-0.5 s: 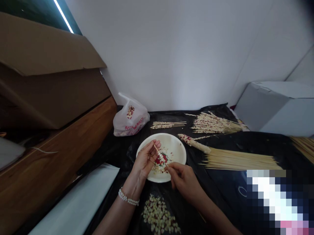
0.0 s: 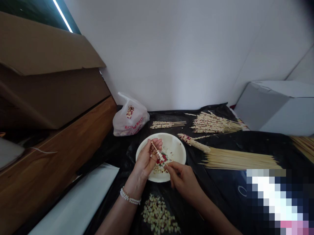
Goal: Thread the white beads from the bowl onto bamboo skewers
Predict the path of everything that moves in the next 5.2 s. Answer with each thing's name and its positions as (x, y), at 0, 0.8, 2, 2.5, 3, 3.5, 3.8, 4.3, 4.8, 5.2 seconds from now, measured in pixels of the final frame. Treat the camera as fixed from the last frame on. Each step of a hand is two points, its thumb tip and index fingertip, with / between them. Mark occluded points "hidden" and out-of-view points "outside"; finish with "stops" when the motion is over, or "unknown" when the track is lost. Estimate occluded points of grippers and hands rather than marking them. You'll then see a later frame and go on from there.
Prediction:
left hand: (151, 140)/(155, 139) (151, 143)/(155, 145) (153, 146)/(152, 141) (150, 145)/(151, 140) (152, 141)/(152, 138) stops
right hand: (166, 166)/(166, 177) (165, 168)/(168, 182) (168, 162)/(165, 167) (166, 165)/(165, 172) (165, 165)/(165, 175) (165, 165)/(165, 175) (165, 165)/(165, 175) (165, 165)/(165, 174) stops

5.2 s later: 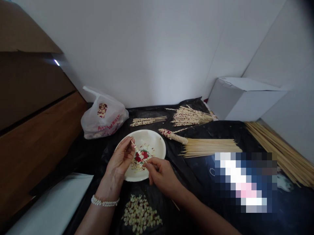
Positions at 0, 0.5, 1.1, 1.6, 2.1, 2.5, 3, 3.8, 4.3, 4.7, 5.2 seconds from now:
bamboo skewer with white and red beads: (146, 163) (145, 163) (144, 164) (148, 161) (154, 153) (153, 154) (150, 156) (149, 159) (144, 167) (138, 174) (138, 174)
left hand: (130, 140)/(129, 138) (131, 140)/(129, 139) (131, 141)/(129, 141) (136, 141)/(137, 142) (143, 152)/(143, 153) (143, 160)/(147, 162) (136, 147)/(141, 145) (140, 153)/(143, 153) (127, 144)/(128, 141) (125, 144)/(125, 141) (126, 145)/(127, 142)
right hand: (145, 164)/(143, 172) (144, 164)/(143, 173) (143, 165)/(143, 174) (145, 162)/(145, 169) (152, 154)/(150, 157) (151, 155)/(149, 158) (149, 156)/(147, 160) (146, 161)/(146, 164) (141, 168)/(141, 174) (133, 177)/(137, 183) (133, 177)/(136, 182)

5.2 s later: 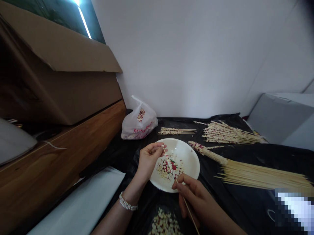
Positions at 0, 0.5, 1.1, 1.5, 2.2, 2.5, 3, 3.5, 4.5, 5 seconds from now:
bamboo skewer with white and red beads: (177, 181) (177, 180) (177, 180) (177, 180) (179, 178) (185, 173) (183, 175) (182, 175) (178, 181) (177, 181)
left hand: (165, 147)/(164, 145) (165, 148)/(165, 147) (164, 148)/(162, 148) (164, 149)/(161, 148) (168, 152)/(166, 151) (164, 158)/(167, 157) (169, 177)/(169, 176) (169, 176)/(172, 178) (161, 148)/(161, 146) (163, 149)/(162, 147)
right hand: (175, 181)/(174, 190) (175, 180)/(175, 190) (176, 179)/(174, 189) (175, 179)/(174, 190) (177, 177)/(175, 186) (182, 172)/(180, 179) (180, 174)/(179, 182) (179, 174)/(179, 182) (175, 180)/(175, 190) (175, 181)/(174, 191)

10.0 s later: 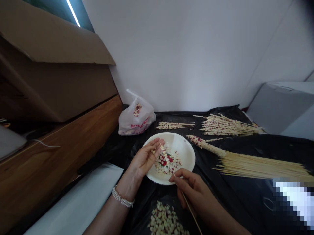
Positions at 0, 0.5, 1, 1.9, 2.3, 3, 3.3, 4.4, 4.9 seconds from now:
left hand: (158, 147)/(159, 139) (156, 143)/(157, 140) (159, 144)/(160, 139) (161, 145)/(162, 141) (162, 145)/(163, 141) (157, 142)/(161, 141) (160, 142)/(162, 141) (162, 156)/(163, 141) (160, 145)/(161, 141)

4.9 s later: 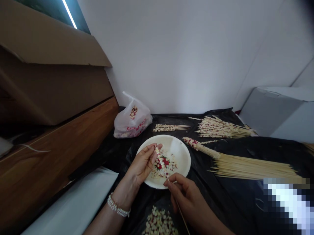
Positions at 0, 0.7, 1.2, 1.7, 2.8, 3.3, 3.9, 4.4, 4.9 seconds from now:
left hand: (155, 149)/(156, 144) (152, 145)/(156, 145) (152, 145)/(155, 140) (155, 146)/(157, 142) (159, 147)/(160, 143) (155, 145)/(157, 144) (157, 147)/(159, 144) (157, 157)/(158, 142) (153, 147)/(157, 142)

